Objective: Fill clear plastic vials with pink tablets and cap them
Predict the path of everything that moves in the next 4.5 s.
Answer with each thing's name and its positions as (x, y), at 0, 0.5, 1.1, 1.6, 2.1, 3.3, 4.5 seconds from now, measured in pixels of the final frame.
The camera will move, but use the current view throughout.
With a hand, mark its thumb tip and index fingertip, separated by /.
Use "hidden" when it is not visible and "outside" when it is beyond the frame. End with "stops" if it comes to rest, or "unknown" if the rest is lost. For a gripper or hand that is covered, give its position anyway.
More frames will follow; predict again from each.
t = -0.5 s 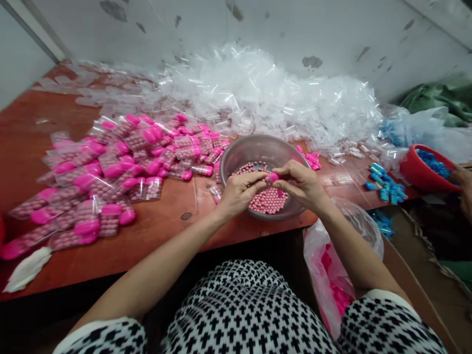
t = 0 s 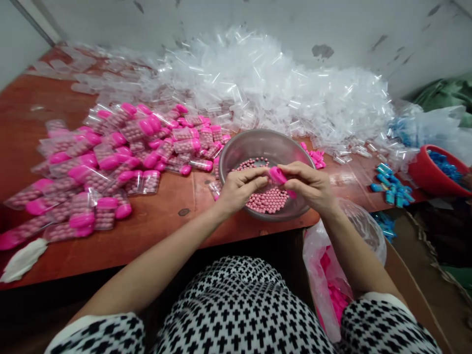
clear plastic vial of pink tablets: (265, 177) (269, 182) (254, 164) hidden hidden hidden hidden
pink plastic cap: (278, 176) (281, 181) (264, 161) hidden hidden hidden hidden
clear plastic vial: hidden hidden hidden hidden hidden (251, 170) (276, 183)
left hand: (270, 180)/(274, 172) (273, 183)/(279, 177) (253, 161)/(256, 154) (218, 149)/(219, 137) (250, 155)/(253, 145) (238, 162)/(240, 150) (281, 185)/(278, 180)
right hand: (283, 184)/(278, 174) (288, 182)/(270, 172) (285, 159)/(265, 160) (304, 134)/(301, 131) unknown

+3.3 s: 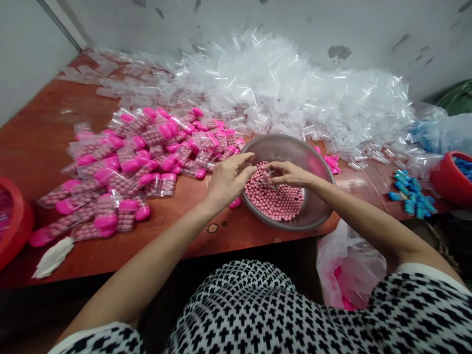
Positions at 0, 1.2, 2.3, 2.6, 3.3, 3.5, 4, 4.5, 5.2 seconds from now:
clear plastic vial: (267, 176) (293, 190) (289, 174) (292, 179) (286, 178) (288, 182) (288, 182) (287, 180) (280, 187)
pink plastic cap: hidden hidden (336, 153) (317, 171) (297, 174) (299, 180) (297, 180) (294, 178) (292, 187)
left hand: (257, 169)/(258, 156) (299, 193)/(295, 187) (299, 178)/(294, 174) (301, 181)/(297, 178) (293, 183)/(295, 181) (295, 185)/(298, 184) (292, 185)/(296, 182) (292, 182)/(295, 180) (285, 188)/(293, 181)
right hand: (268, 184)/(261, 175) (294, 201)/(291, 198) (331, 151)/(335, 150) (322, 163)/(325, 149) (301, 183)/(292, 174) (302, 185)/(298, 179) (298, 189)/(295, 183) (297, 189)/(295, 177) (300, 189)/(280, 183)

